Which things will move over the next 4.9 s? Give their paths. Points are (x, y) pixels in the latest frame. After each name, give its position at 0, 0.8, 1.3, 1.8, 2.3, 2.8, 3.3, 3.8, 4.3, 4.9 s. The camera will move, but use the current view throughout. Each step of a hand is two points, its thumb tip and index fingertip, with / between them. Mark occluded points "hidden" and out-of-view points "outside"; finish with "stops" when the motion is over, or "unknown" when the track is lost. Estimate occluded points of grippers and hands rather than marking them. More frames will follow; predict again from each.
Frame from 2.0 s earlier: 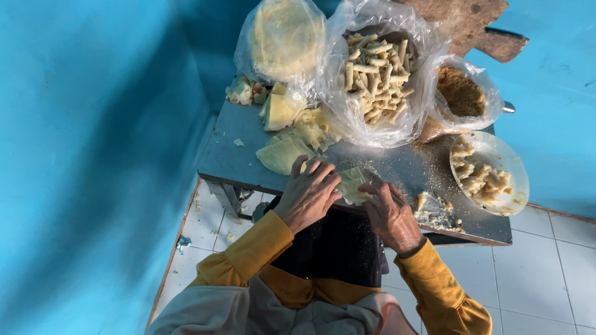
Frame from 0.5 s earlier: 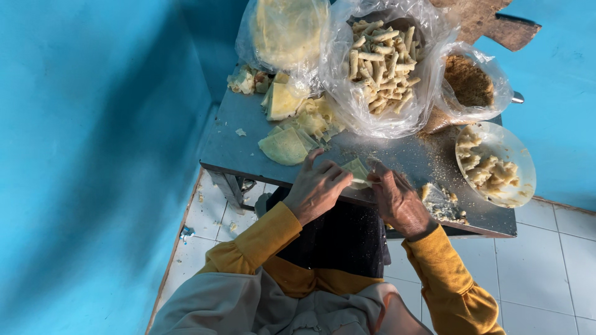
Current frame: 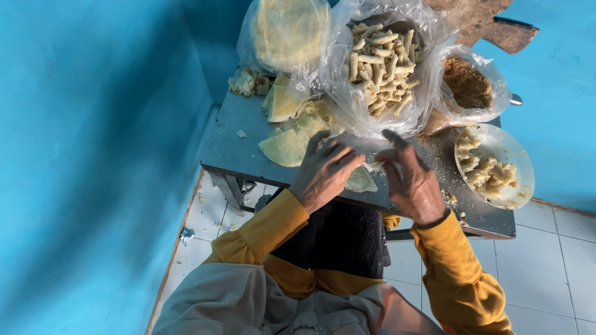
thin triangular pastry wrapper: (371, 166) (359, 181) (359, 181) (359, 181) (359, 181) (359, 181) (359, 181) (359, 181) (354, 173) (353, 176)
left hand: (353, 164)/(358, 159) (335, 193)/(343, 186) (335, 193)/(343, 186) (341, 192)/(349, 186) (340, 197)/(349, 188) (338, 197)/(347, 189) (335, 204)/(346, 193) (341, 197)/(344, 192) (341, 189)/(340, 183) (337, 185)/(341, 181)
right hand: (385, 163)/(386, 140) (430, 196)/(411, 179) (447, 212)/(430, 190) (367, 191)/(361, 169) (381, 179)/(367, 159) (483, 97)/(473, 81) (457, 107)/(451, 85) (463, 88)/(489, 68) (362, 189)/(360, 174) (381, 196)/(371, 178)

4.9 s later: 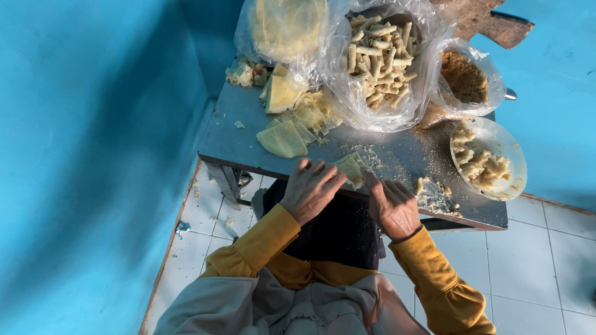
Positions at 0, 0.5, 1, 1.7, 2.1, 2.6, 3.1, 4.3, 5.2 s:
left hand: (335, 178)/(338, 174) (339, 184)/(347, 176) (341, 179)/(346, 172) (340, 170)/(342, 166) (336, 174)/(342, 169) (341, 177)/(345, 164) (342, 182)/(345, 164) (339, 195)/(344, 176) (333, 183)/(330, 168)
right hand: (378, 189)/(368, 170) (368, 184)/(367, 168) (355, 183)/(361, 154) (358, 169)/(359, 141) (358, 178)/(362, 158) (358, 175)/(363, 147) (370, 181)/(360, 158) (425, 50)/(439, 10) (452, 89)/(467, 81)

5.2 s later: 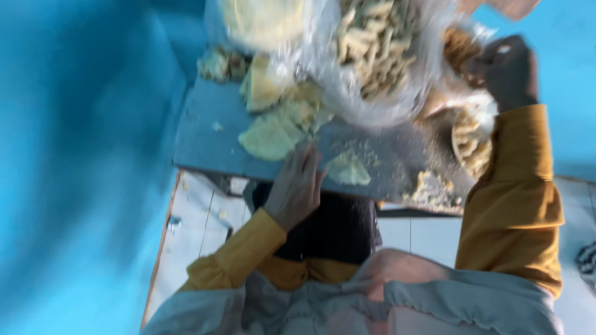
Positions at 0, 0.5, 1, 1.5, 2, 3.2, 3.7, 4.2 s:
thin triangular pastry wrapper: (347, 169) (347, 169) (350, 163) (349, 159) (349, 146) (349, 148) (349, 142) hidden
left hand: (325, 176)/(322, 161) (321, 164)/(317, 158) (337, 162)/(331, 162) (336, 172)/(343, 165) (337, 165)/(341, 155) (336, 168)/(339, 156) (343, 145)/(331, 114) (273, 139)/(266, 120)
right hand: (450, 67)/(467, 58) (348, 169)/(348, 160) (370, 171)/(373, 165) (360, 175)/(362, 155) (357, 153)/(362, 132) (356, 161)/(363, 133) (373, 154)/(368, 119) (427, 43)/(466, 16)

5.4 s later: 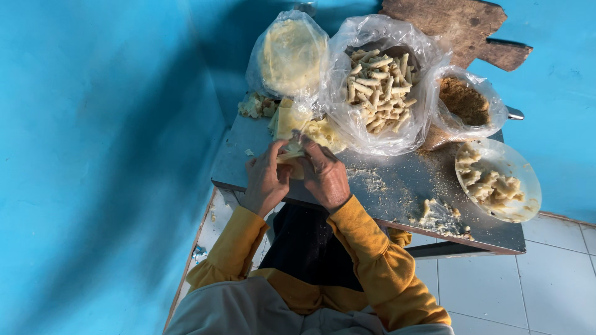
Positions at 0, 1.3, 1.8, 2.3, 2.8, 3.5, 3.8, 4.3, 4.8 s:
stack of fan-shaped pastry wrappers: (292, 155) (343, 186) (353, 191) (350, 199) (306, 168) (300, 169) stops
left hand: (288, 169)/(285, 142) (330, 184)/(338, 192) (354, 201)/(353, 185) (353, 197)/(348, 194) (304, 170)/(289, 149) (355, 219)/(351, 208) stops
right hand: (302, 160)/(300, 133) (351, 199)/(372, 166) (363, 202)/(379, 171) (366, 204)/(376, 179) (391, 200)/(391, 178) (384, 209)/(362, 184) (386, 190)/(368, 170) (394, 194)/(369, 183) (472, 111)/(463, 89)

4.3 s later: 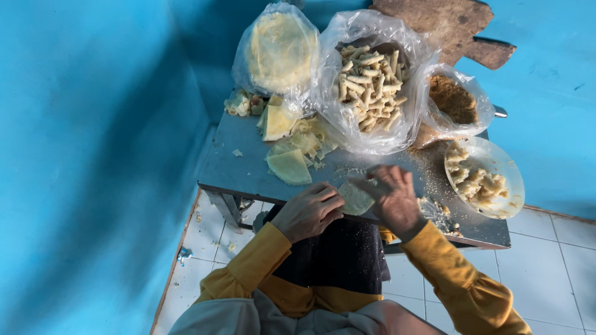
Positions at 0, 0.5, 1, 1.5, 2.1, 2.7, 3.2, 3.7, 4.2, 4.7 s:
thin triangular pastry wrapper: (356, 197) (356, 197) (356, 197) (356, 197) (349, 194) (352, 196) (350, 190) (351, 192) (352, 187) (356, 185)
left hand: (340, 216)/(341, 206) (340, 219)/(339, 208) (341, 219)/(338, 210) (338, 213)/(339, 208) (337, 203)/(334, 203) (343, 216)/(346, 200) (344, 201)/(342, 200) (341, 208)/(341, 202) (341, 204)/(343, 193) (343, 197)/(343, 188)
right hand: (381, 190)/(357, 180) (455, 109)/(447, 87) (439, 106)/(460, 84) (364, 203)/(366, 181) (375, 214)/(362, 195) (373, 214)/(364, 198) (356, 202)/(357, 166) (360, 199)/(357, 176) (362, 197)/(367, 174) (361, 189)/(366, 163)

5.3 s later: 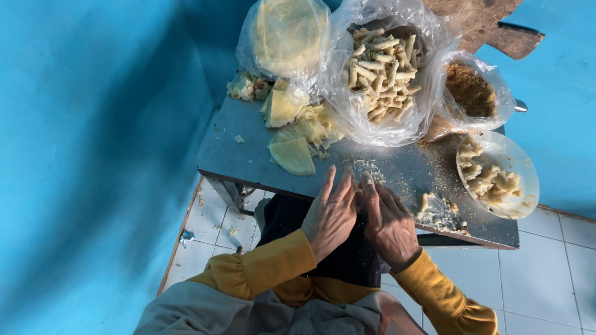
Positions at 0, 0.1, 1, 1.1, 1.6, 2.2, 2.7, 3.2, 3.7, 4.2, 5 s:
thin triangular pastry wrapper: hidden hidden hidden hidden (300, 139) (352, 182) (358, 187) stops
left hand: (347, 212)/(341, 191) (344, 201)/(336, 185) (275, 147)/(282, 128) (273, 144)/(278, 128) (293, 148)/(283, 125) (338, 197)/(338, 178) (343, 208)/(344, 195) (344, 209)/(348, 200) (345, 213)/(350, 205) (345, 209)/(349, 201) (342, 214)/(346, 205)
right hand: (375, 202)/(368, 176) (376, 203)/(367, 170) (304, 154)/(305, 132) (298, 163)/(302, 137) (319, 144)/(326, 127) (369, 209)/(368, 183) (451, 225)/(427, 202) (397, 192)/(385, 186) (363, 201)/(357, 173) (401, 185)/(389, 179) (455, 96)/(449, 70)

